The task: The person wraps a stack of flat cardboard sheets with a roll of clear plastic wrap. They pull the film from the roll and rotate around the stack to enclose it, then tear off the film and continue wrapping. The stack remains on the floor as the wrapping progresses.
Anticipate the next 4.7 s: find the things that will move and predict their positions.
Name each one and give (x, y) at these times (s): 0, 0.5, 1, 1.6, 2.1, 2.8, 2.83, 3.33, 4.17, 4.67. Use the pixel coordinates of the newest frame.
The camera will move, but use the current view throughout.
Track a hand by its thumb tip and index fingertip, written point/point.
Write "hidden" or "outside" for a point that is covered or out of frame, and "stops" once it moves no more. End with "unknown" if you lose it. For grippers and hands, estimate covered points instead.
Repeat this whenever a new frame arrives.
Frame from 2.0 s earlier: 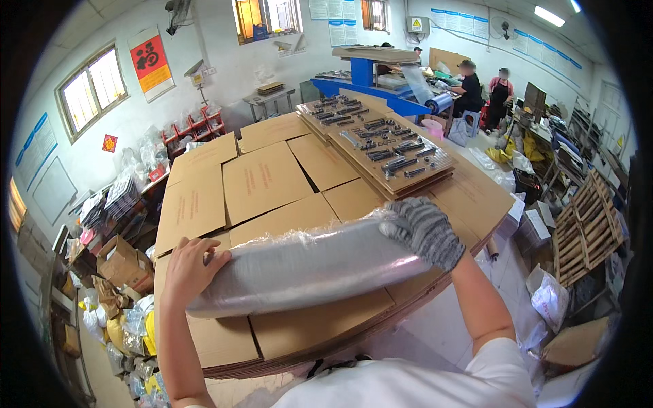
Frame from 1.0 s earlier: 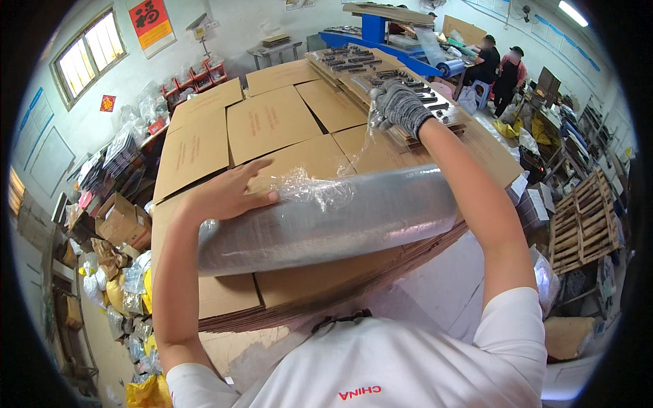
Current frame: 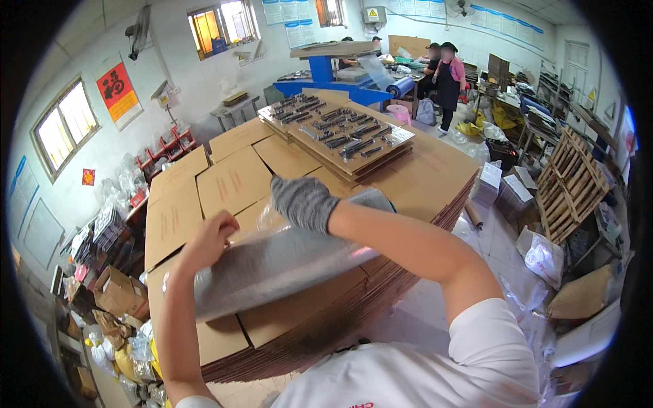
roll of clear plastic wrap: (291, 257) (280, 261) (283, 253) (289, 264) (277, 287) (270, 286) (268, 285) (276, 295) (309, 340) (409, 385)
left hand: (229, 228)/(232, 231) (186, 190)/(186, 190) (224, 238)/(220, 240) (184, 195)/(184, 199) (207, 180)/(210, 182) (164, 312)/(171, 311) (165, 309)/(170, 308) (174, 285)/(175, 281) (174, 333)/(149, 301) (379, 392)/(353, 377)
right hand: (283, 192)/(283, 185) (258, 223)/(282, 212) (317, 193)/(321, 185) (297, 144)/(307, 142) (225, 213)/(211, 195) (183, 131)/(181, 118) (182, 107)/(185, 94) (300, 25)/(302, 21) (438, 290)/(424, 286) (492, 327)/(486, 328)

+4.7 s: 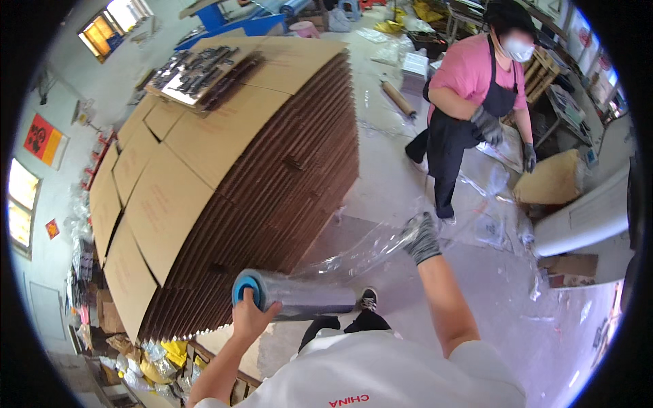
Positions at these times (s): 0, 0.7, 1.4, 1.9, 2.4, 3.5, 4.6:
roll of clear plastic wrap: (296, 296) (301, 308) (347, 246) (342, 197) (337, 224) (344, 212) (344, 212)
left hand: (279, 307)/(251, 295) (277, 312)/(290, 308) (316, 262)/(314, 267) (343, 229)/(330, 235) (340, 227)/(335, 236) (393, 102)/(390, 102) (356, 183)/(354, 186)
right hand: (418, 216)/(409, 218) (359, 280)/(364, 224) unknown

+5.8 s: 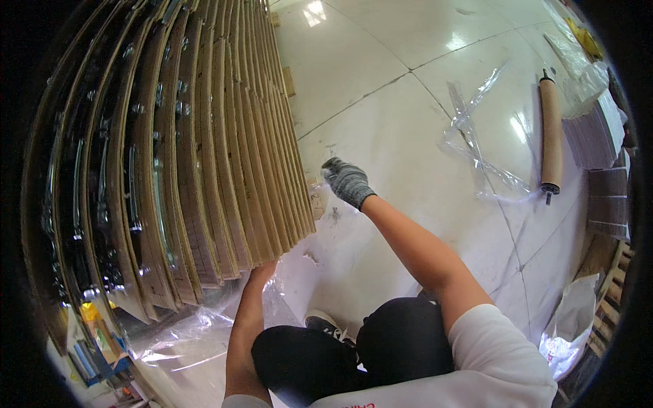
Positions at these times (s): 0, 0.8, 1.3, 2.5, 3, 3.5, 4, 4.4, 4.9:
roll of clear plastic wrap: (162, 320) (162, 320) (162, 322) (130, 350) (119, 325) (116, 292) (118, 233) (109, 210) (102, 162)
left hand: (278, 249)/(272, 242) (151, 371)/(133, 348) (139, 349)/(134, 332) (82, 355)/(84, 340) (67, 315)/(74, 304) (78, 292)/(82, 286) (80, 250)/(86, 243) (69, 226)/(74, 223) (63, 169)/(69, 166)
right hand: (325, 172)/(327, 169) (440, 407)/(441, 405) outside (197, 397)/(198, 386) (163, 374)/(167, 366) (145, 333)/(148, 326) (136, 265)/(139, 259) (117, 236)/(122, 230) (103, 190)/(109, 185)

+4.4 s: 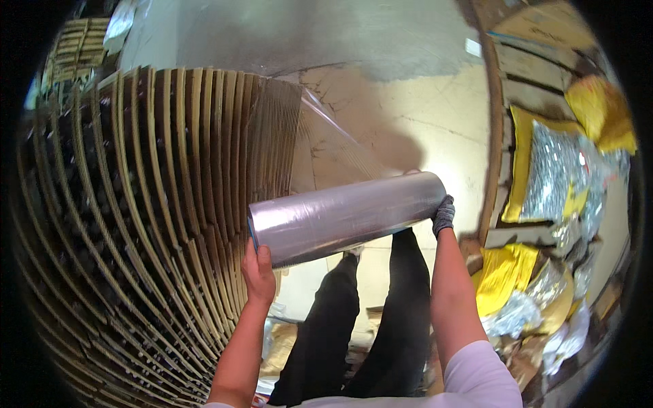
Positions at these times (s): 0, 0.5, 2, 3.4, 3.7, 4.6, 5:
roll of clear plastic wrap: (347, 216) (322, 290) (270, 303) (179, 277) (168, 267) (141, 211) (134, 191)
left hand: (263, 245)/(263, 232) (252, 334)/(252, 322) (250, 341)/(246, 333) (146, 293)/(148, 284) (135, 282)/(136, 273) (116, 233)/(120, 229) (110, 213)/(113, 212)
right hand: (448, 193)/(437, 194) (414, 282)/(405, 277) (318, 317)/(315, 312) (203, 307)/(203, 300) (188, 295)/(189, 289) (157, 228)/(159, 224) (144, 201)/(148, 196)

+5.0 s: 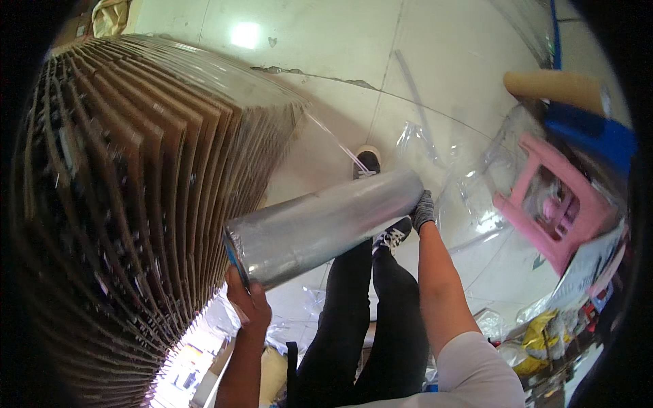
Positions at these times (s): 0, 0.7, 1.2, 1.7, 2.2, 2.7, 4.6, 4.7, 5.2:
roll of clear plastic wrap: (326, 226) (294, 307) (268, 334) (237, 334) (218, 304) (177, 276) (98, 193) (100, 178) (94, 145)
left hand: (255, 280)/(235, 263) (213, 326)/(217, 312) (210, 346)/(206, 332) (194, 347)/(193, 339) (193, 326)/(190, 314) (153, 296)/(152, 281) (78, 206)/(81, 201) (78, 195)/(82, 192) (73, 166)/(77, 166)
right hand: (427, 185)/(412, 184) (384, 293)/(383, 291) (343, 334)/(340, 330) (301, 339)/(299, 331) (266, 311)/(263, 304) (206, 284)/(206, 277) (115, 199)/(118, 193) (117, 179)/(120, 175) (107, 134)/(110, 132)

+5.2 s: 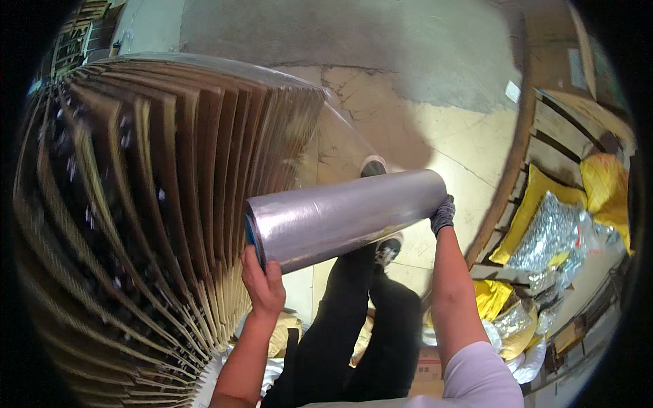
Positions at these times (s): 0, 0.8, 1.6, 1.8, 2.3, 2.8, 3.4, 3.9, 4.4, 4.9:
roll of clear plastic wrap: (347, 217) (305, 312) (271, 339) (265, 334) (236, 302) (199, 290) (158, 271) (133, 249) (122, 213) (114, 170)
left hand: (274, 262)/(256, 244) (240, 340)/(237, 327) (237, 370)/(233, 358) (238, 368)/(235, 355) (222, 335)/(218, 322) (177, 314)/(176, 302) (133, 280)/(134, 272) (107, 260)/(109, 253) (101, 233)/(104, 228) (93, 195)/(97, 196)
right hand: (448, 192)/(437, 192) (394, 303)/(387, 295) (333, 332)/(330, 326) (323, 327)/(320, 321) (271, 299)/(270, 293) (230, 295)/(230, 288) (183, 282)/(185, 276) (158, 262)/(161, 256) (141, 217)/(144, 213) (126, 159)/(132, 155)

